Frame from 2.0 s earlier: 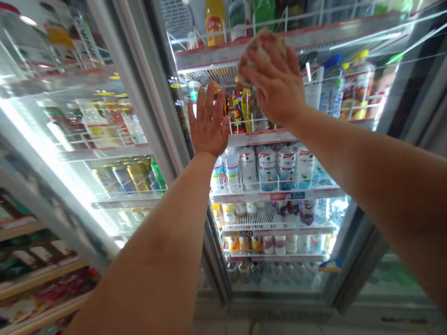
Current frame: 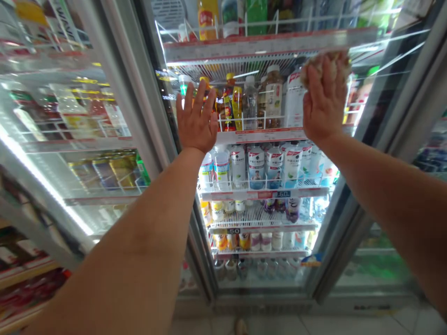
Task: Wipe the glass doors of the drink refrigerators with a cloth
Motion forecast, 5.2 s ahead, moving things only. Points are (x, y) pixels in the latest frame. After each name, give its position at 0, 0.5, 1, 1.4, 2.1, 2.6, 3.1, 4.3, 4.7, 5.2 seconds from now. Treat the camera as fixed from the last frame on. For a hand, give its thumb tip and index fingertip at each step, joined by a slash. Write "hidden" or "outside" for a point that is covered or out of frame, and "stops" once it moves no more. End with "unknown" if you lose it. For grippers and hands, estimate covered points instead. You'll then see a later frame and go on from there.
beige patterned cloth: (326, 72) (376, 96) (390, 81) (342, 66) (264, 112) (252, 100) (223, 96) (228, 105) (228, 108) (216, 86)
left hand: (219, 115)/(213, 92) (223, 115)/(215, 90) (218, 117)/(213, 88) (217, 118)/(216, 88) (216, 117)/(215, 89) (214, 115)/(214, 87) (219, 111)/(213, 86) (224, 120)/(215, 91) (223, 116)/(232, 99) (214, 115)/(218, 82)
right hand: (308, 96)/(306, 68) (349, 106)/(372, 80) (356, 94)/(380, 66) (324, 80)/(323, 57) (264, 129)/(251, 113) (251, 122)/(235, 108) (230, 117)/(213, 102) (307, 109)/(318, 76) stops

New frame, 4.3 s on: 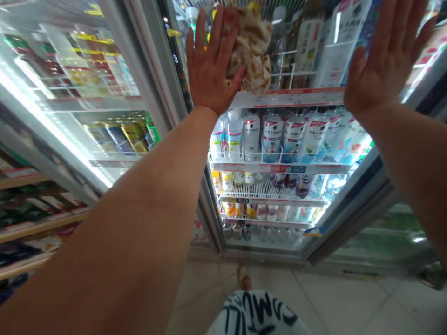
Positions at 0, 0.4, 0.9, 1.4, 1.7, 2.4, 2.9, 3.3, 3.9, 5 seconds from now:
beige patterned cloth: (248, 48) (249, 51) (236, 14) (241, 19) outside (267, 59) (280, 20) (302, 11) (326, 84) hidden
left hand: (242, 71)/(233, 26) (242, 63)/(255, 39) (230, 63)/(238, 8) (254, 66)/(256, 26) (226, 37)/outside (254, 68)/(280, 46) (268, 58)/(298, 31) (292, 56)/(321, 22) (320, 96)/(341, 88) (388, 33)/outside
right hand: (357, 54)/outside (353, 60)/outside (355, 58)/outside (357, 55)/(382, 4) (354, 56)/(380, 5) (356, 60)/(375, 12) (356, 59)/(377, 8) (355, 60)/(378, 9) (357, 63)/(377, 9) (343, 67)/(370, 15)

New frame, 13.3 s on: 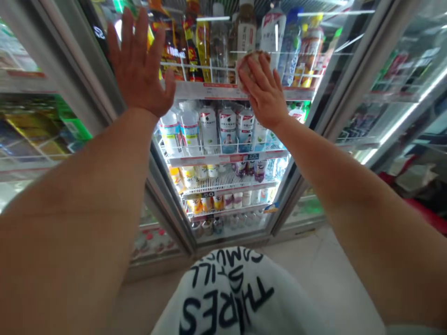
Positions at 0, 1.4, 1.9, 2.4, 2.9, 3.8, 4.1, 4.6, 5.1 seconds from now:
beige patterned cloth: (253, 71) (261, 52) (212, 46) (164, 7) (218, 48) (285, 84) (319, 87) (315, 73) (275, 64)
left hand: (170, 77)/(163, 31) (167, 78)/(164, 34) (169, 75)/(161, 30) (169, 72)/(147, 25) (168, 69)/(157, 34) (170, 76)/(159, 38) (167, 75)/(158, 39) (168, 76)/(161, 38) (168, 75)/(162, 39)
right hand: (251, 94)/(239, 72) (250, 70)/(247, 46) (211, 76)/(198, 51) (168, 55)/(142, 20) (213, 67)/(198, 43) (276, 98)/(277, 76) (305, 92)/(321, 70) (300, 93)/(312, 63) (264, 89)/(260, 65)

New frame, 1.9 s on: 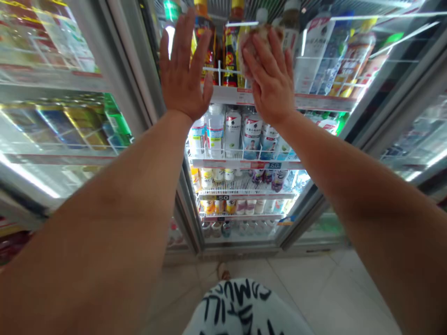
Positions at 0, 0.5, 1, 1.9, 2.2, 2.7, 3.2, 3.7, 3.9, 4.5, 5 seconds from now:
beige patterned cloth: (258, 48) (219, 8) (264, 50) (327, 91) (367, 96) (367, 80) (322, 69) (234, 33) (214, 47) (219, 70) (220, 78)
left hand: (207, 77)/(209, 32) (212, 74)/(197, 27) (210, 71)/(204, 36) (209, 78)/(205, 40) (206, 77)/(203, 41) (207, 77)/(207, 40) (208, 77)/(208, 41) (207, 75)/(206, 33) (211, 79)/(209, 40) (210, 81)/(208, 48) (218, 92)/(229, 69)
right hand: (253, 80)/(241, 53) (214, 57)/(193, 22) (256, 70)/(244, 45) (314, 105)/(318, 82) (349, 101)/(372, 77) (343, 102)/(365, 69) (303, 96)/(303, 69) (231, 70)/(214, 38) (209, 73)/(196, 37) (347, 71)/(374, 36) (341, 79)/(372, 37)

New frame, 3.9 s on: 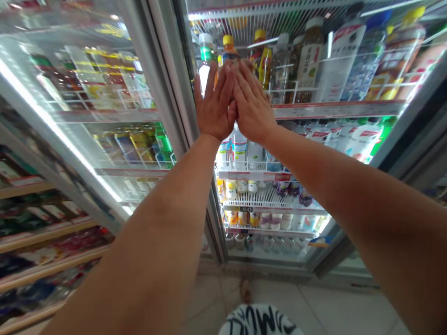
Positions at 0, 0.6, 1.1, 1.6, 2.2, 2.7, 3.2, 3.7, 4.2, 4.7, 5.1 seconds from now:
beige patterned cloth: (242, 74) (245, 92) (246, 100) (223, 46) (232, 91) (241, 83) (235, 39) (231, 38) (256, 103) (257, 103) (261, 123)
left hand: (238, 100)/(237, 70) (238, 102)/(236, 76) (244, 111)/(254, 91) (234, 77)/(231, 37) (241, 112)/(243, 81) (233, 102)/(254, 84) (230, 78)/(249, 47) (230, 73)/(244, 44) (243, 113)/(264, 105) (246, 118)/(268, 113) (249, 128)/(268, 126)
right hand: (236, 97)/(227, 69) (391, 72)/(426, 29) (382, 81)/(422, 31) (382, 80)/(418, 33) (384, 83)/(419, 36) (377, 87)/(420, 40) (375, 91)/(422, 41) (373, 93)/(421, 42) (378, 92)/(423, 40) stops

